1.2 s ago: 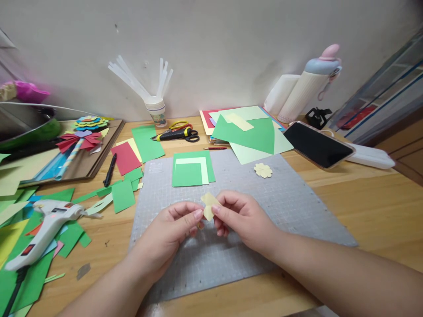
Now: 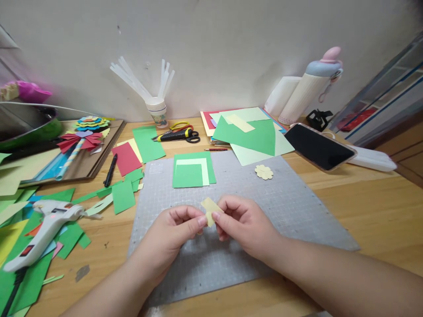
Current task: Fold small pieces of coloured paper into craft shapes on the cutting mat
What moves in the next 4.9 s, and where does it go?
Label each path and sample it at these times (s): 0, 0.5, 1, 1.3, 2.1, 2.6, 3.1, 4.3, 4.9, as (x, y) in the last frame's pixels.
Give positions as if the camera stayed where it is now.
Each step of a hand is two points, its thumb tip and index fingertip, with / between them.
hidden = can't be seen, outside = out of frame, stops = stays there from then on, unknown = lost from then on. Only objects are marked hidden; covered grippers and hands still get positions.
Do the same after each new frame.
small pale yellow folded paper heart: (210, 210) (209, 214) (208, 212) (204, 219) (214, 226) (213, 229) (212, 231) (206, 224) (205, 235)
left hand: (209, 216)/(203, 228) (208, 219)/(201, 232) (210, 218)/(205, 229) (210, 218)/(201, 227) (206, 214)/(208, 225) (211, 219)/(209, 224) (210, 219)/(209, 226) (202, 211)/(201, 222) (207, 220)/(198, 241)
right hand: (210, 213)/(220, 225) (210, 218)/(222, 233) (208, 214)/(217, 226) (204, 220)/(211, 229) (209, 216)/(215, 229) (208, 220)/(213, 234) (209, 220)/(213, 233) (207, 219)/(211, 232) (204, 225)/(210, 237)

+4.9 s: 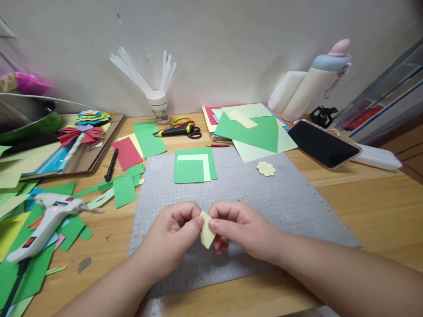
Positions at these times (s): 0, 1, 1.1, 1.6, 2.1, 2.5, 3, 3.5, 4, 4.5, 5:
small pale yellow folded paper heart: (207, 230) (207, 210) (207, 211) (208, 214) (213, 209) (215, 211) (219, 212) (219, 212) (223, 209) stops
left hand: (209, 215)/(200, 235) (207, 208)/(198, 216) (207, 208)/(198, 217) (211, 212)/(202, 219) (208, 209)/(201, 213) (209, 209)/(201, 214) (212, 213)/(204, 219) (210, 213)/(207, 216) (204, 215)/(213, 211) (206, 214)/(212, 217) (211, 213)/(210, 220)
right hand: (206, 220)/(212, 232) (210, 206)/(212, 212) (209, 206)/(213, 214) (206, 213)/(216, 222) (210, 207)/(216, 213) (210, 209)/(216, 212) (207, 216)/(213, 217) (209, 215)/(215, 218) (214, 211)/(219, 217) (211, 212)/(216, 216) (207, 211)/(216, 213)

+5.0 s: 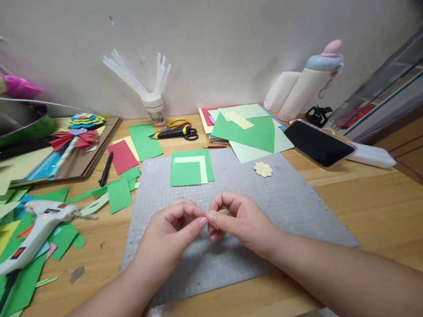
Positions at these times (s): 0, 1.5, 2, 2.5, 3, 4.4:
small pale yellow folded paper heart: (217, 213) (212, 211) (211, 213) (209, 215) (206, 207) (212, 218)
left hand: (207, 218)/(206, 225) (203, 213)/(201, 219) (202, 214)/(196, 223) (200, 217)/(196, 239) (206, 217)/(201, 235) (211, 222)/(207, 231)

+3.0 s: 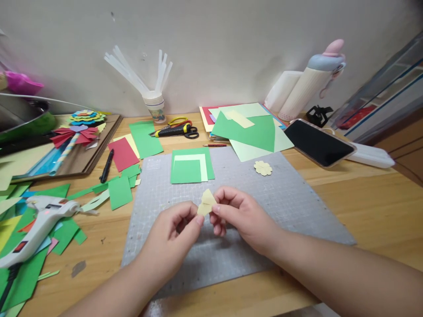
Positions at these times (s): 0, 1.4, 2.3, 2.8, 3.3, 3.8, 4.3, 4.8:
small pale yellow folded paper heart: (206, 203) (211, 213) (212, 209) (212, 210) (211, 206) (203, 219) (201, 206) (200, 206)
left hand: (205, 213)/(201, 230) (210, 217)/(207, 226) (199, 211)/(201, 213) (202, 212)/(203, 219) (205, 209)/(202, 210) (198, 211)/(198, 212) (202, 205)/(198, 206) (205, 209)/(200, 220)
right hand: (208, 207)/(215, 212) (204, 218)/(212, 221) (208, 212)/(217, 217) (206, 213)/(217, 217) (206, 208)/(215, 214) (203, 219)/(209, 223) (203, 209)/(209, 212) (202, 211)/(208, 212)

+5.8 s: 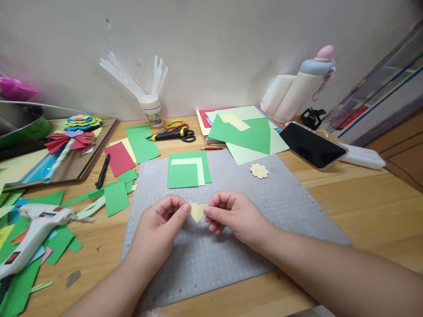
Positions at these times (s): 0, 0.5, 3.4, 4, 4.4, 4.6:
small pale yellow folded paper heart: (198, 211) (200, 205) (272, 161) stops
small green paper square: (183, 175) (183, 175) (180, 171) (190, 195) (194, 200) (191, 202)
left hand: (191, 204)/(188, 213) (196, 204)/(193, 202) (68, 179)/(78, 166) (184, 206)/(192, 200) (186, 202)/(180, 208) (185, 205)/(176, 211)
right hand: (201, 209)/(210, 214) (203, 205)/(211, 208) (186, 170)/(192, 168) (196, 191)/(190, 196) (202, 195)/(194, 195) (199, 205)/(194, 197)

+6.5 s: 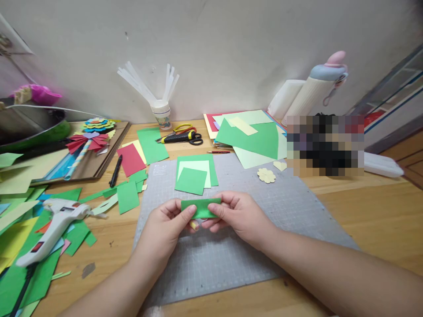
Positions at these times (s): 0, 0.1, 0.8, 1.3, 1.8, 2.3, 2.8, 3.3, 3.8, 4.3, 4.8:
small green paper square: (201, 209) (201, 209) (201, 209) (201, 209) (201, 209) (201, 223) (207, 216) (204, 215) (207, 220) (208, 221) (205, 217)
left hand: (198, 206)/(195, 215) (199, 206)/(196, 214) (195, 205)/(195, 210) (196, 204)/(197, 209) (196, 204)/(196, 209) (198, 210)/(197, 214) (204, 216)/(199, 224) (199, 213)/(196, 222) (201, 218)/(197, 228) (201, 219)/(198, 230) (199, 213)/(194, 223)
right hand: (205, 205)/(203, 207) (205, 206)/(203, 208) (206, 203)/(205, 208) (207, 203)/(206, 209) (207, 203)/(206, 208) (202, 214)/(205, 220) (201, 226)/(201, 214) (207, 213)/(217, 216) (210, 208)/(222, 214) (218, 192)/(217, 214) (206, 209)/(220, 217)

